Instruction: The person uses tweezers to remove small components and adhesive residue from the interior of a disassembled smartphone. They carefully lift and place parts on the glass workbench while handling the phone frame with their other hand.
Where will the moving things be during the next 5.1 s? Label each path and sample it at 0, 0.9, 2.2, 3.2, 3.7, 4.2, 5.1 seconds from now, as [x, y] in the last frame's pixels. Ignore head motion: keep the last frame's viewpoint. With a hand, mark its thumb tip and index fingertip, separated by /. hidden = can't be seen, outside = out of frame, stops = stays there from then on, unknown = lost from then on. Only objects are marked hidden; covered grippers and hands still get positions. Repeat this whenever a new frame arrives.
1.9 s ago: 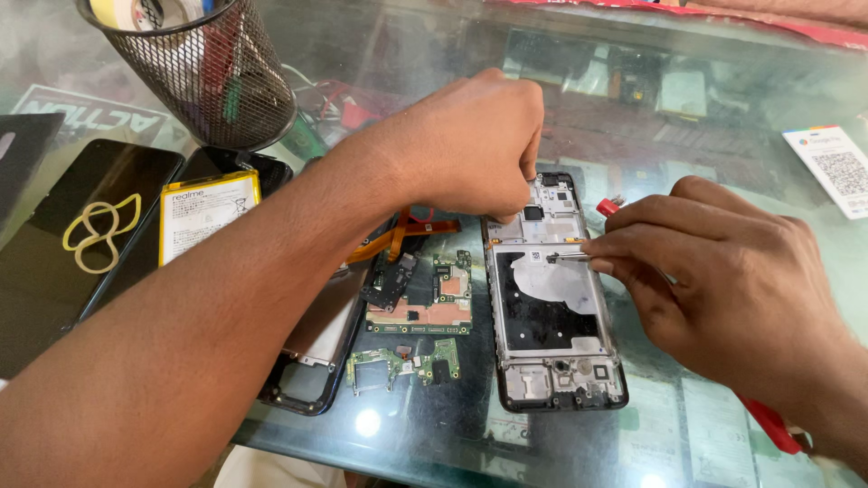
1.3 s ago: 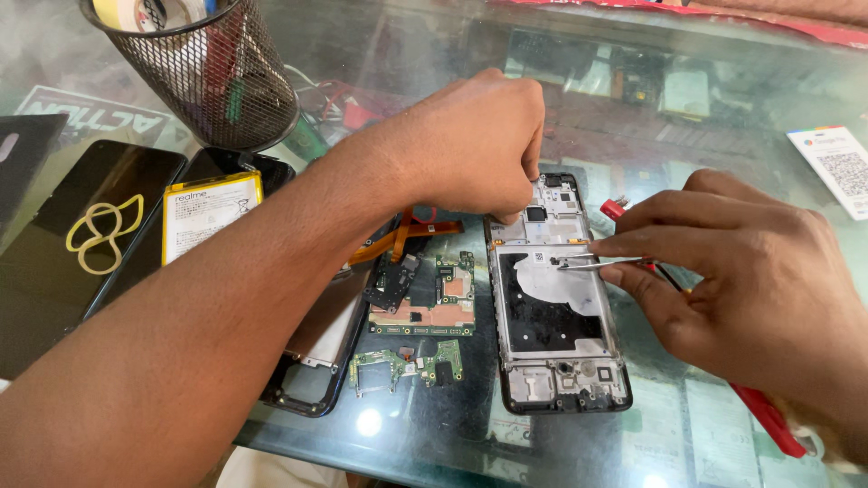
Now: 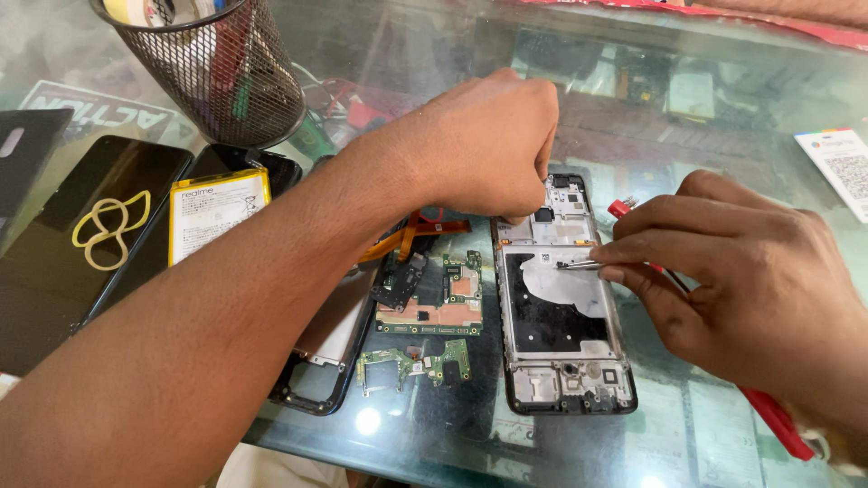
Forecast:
metal tweezers: [591, 264] [592, 264] [629, 255] [629, 253] [650, 249] [653, 239] [726, 190]
small black adhesive scrap: [562, 264] [564, 262] [580, 262] [586, 258] [585, 261] [606, 234] [650, 178]
left hand: [508, 201]/[515, 189] [515, 196]/[518, 179] [506, 204]/[514, 199] [508, 208]/[515, 195] [521, 197]/[537, 158] [595, 229]/[593, 218] [566, 111]/[546, 108]
right hand: [622, 275]/[605, 257] [628, 274]/[608, 255] [651, 262]/[636, 242] [648, 261]/[639, 239] [636, 267]/[629, 215] [639, 246]/[646, 206] [689, 192]/[701, 143]

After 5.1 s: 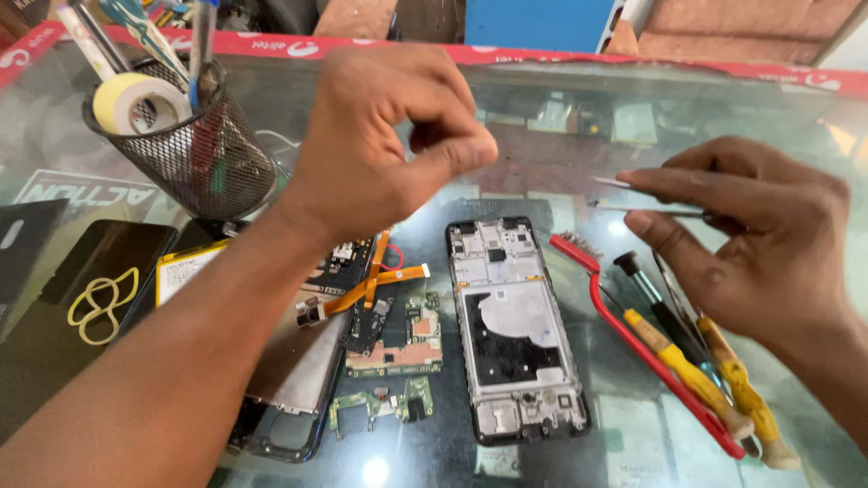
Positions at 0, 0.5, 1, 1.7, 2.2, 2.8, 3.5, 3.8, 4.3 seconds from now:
metal tweezers: [658, 207] [632, 230] [646, 215] [623, 236] [609, 235] [618, 229] [590, 250] [581, 265] [573, 283]
small black adhesive scrap: [593, 203] [563, 227] hidden hidden hidden hidden hidden hidden hidden
left hand: [503, 156]/[485, 155] [555, 243]/[569, 214] [555, 202]/[535, 196] [538, 157]/[580, 131] [348, 236]/[421, 191] [193, 419]/[182, 399] outside [174, 487]/[165, 461] [486, 199]/[491, 189]
right hand: [628, 212]/[630, 169] [605, 242]/[610, 186] [617, 223]/[626, 176] [593, 253]/[596, 203] [588, 252]/[589, 204] [591, 247]/[590, 205] [574, 266]/[559, 223] [573, 283]/[548, 238] [577, 297]/[557, 266]

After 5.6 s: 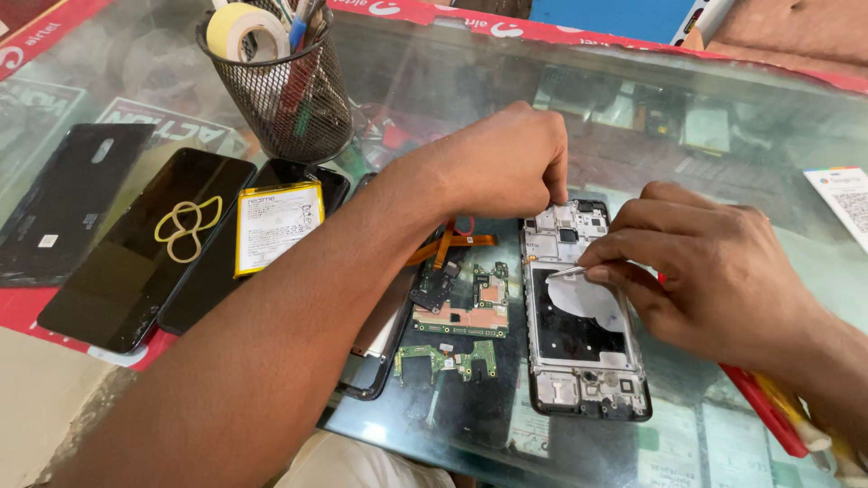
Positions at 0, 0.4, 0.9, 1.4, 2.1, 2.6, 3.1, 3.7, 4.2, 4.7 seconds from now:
metal tweezers: [576, 271] [594, 264] [575, 270] [571, 270] [567, 269] [566, 270] [566, 270] [600, 276] [578, 279] [563, 275]
silver and black phone frame: [582, 306] [582, 306] [582, 306] [582, 306] [582, 306] [582, 306] [582, 306] [585, 326] stops
red cleaning brush: [739, 380] [739, 380] [739, 380] [739, 380] [739, 380] [739, 380] [739, 380] [723, 400] [714, 383] [700, 380]
yellow-handled screwdriver: [787, 409] [787, 409] [787, 409] hidden hidden hidden hidden [767, 426] [761, 415] [761, 414]
worn yellow-handled screwdriver: [825, 417] [825, 417] hidden hidden hidden hidden hidden [819, 445] [816, 433] [807, 439]
left hand: [526, 190]/[551, 201] [519, 196]/[551, 202] [522, 194]/[551, 199] [519, 192]/[547, 200] [521, 201]/[548, 202] [531, 242]/[547, 200] [533, 244]/[545, 200] [539, 254]/[562, 208] stops
right hand: [595, 275]/[594, 264] [600, 274]/[589, 253] [596, 280]/[589, 262] [593, 278]/[601, 267] [600, 278]/[600, 266] [597, 278]/[602, 270] [598, 281]/[609, 273] [610, 284]/[597, 252] [623, 293]/[587, 267] [602, 288]/[588, 268]

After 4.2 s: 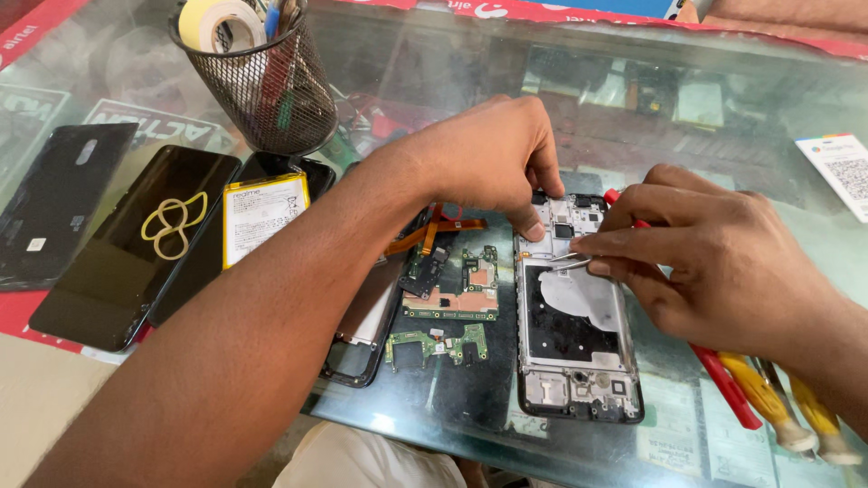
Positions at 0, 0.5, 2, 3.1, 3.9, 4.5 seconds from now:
metal tweezers: [572, 262] [558, 258] [573, 266] [560, 266] [524, 280] [565, 266]
red cleaning brush: [705, 357] [690, 355] [684, 342] [693, 360] [682, 380] [668, 340]
yellow-handled screwdriver: [753, 386] [751, 386] [739, 385] [741, 392] [738, 406] [729, 389]
worn yellow-handled screwdriver: [810, 403] [801, 409] [785, 396] [787, 403] [784, 427] [780, 398]
right hand: [618, 274]/[581, 250] [597, 269]/[582, 250] [602, 274]/[585, 244] [585, 275]/[578, 254] [570, 284]/[564, 269] [599, 276]/[586, 258]

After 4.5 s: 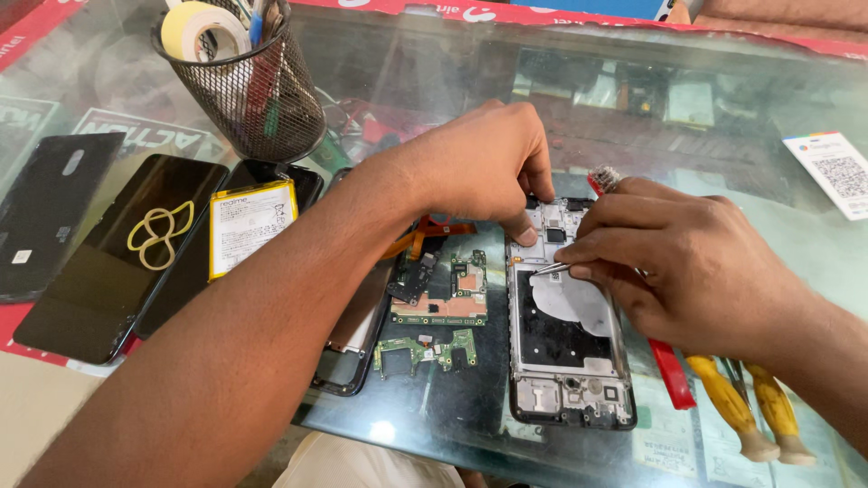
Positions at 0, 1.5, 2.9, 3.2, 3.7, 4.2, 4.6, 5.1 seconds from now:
metal tweezers: [557, 268] [569, 267] [569, 274] [560, 274] [579, 272] [565, 273] [571, 267] [548, 270]
red cleaning brush: [658, 342] [634, 292] stops
yellow-handled screwdriver: [719, 390] [704, 405] stops
worn yellow-handled screwdriver: [770, 399] [771, 428] stops
right hand: [591, 278]/[578, 259] [584, 279]/[572, 247] [585, 288]/[589, 270] [607, 288]/[595, 270] [588, 286]/[594, 270] [593, 289]/[592, 272] [593, 276]/[582, 252] [601, 287]/[572, 267]

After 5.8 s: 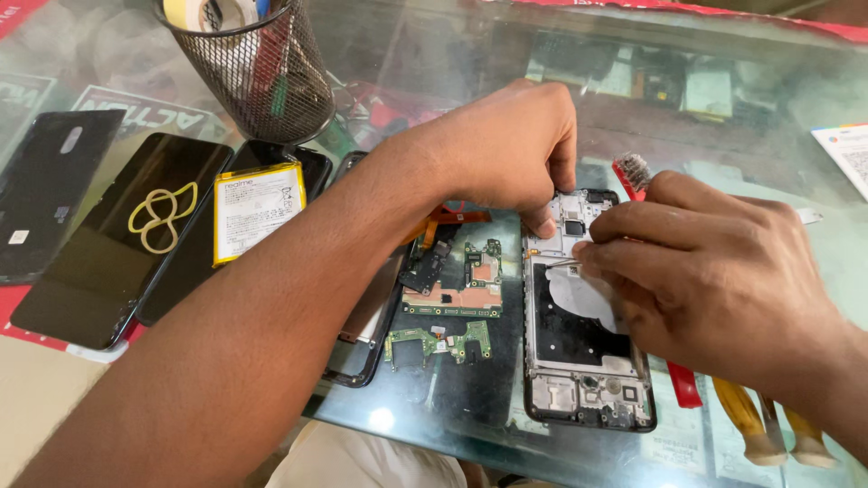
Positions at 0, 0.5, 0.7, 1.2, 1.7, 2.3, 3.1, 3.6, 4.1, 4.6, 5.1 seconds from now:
metal tweezers: [567, 262] [551, 261] [551, 261] [546, 261] [544, 260] [560, 271] [559, 267] [573, 268] [570, 268] [560, 264] [573, 267]
silver and black phone frame: [586, 309] [568, 313] [569, 313] [561, 315] [563, 317] [578, 317] stops
right hand: [626, 285]/[592, 258] [600, 277]/[578, 264] [596, 273]/[571, 258] [589, 275]/[565, 258] [575, 276]/[561, 258] [586, 286]/[577, 257] [610, 286]/[582, 262] [595, 280]/[589, 260] [595, 280]/[588, 259] [609, 277]/[597, 267] [591, 279]/[589, 257]

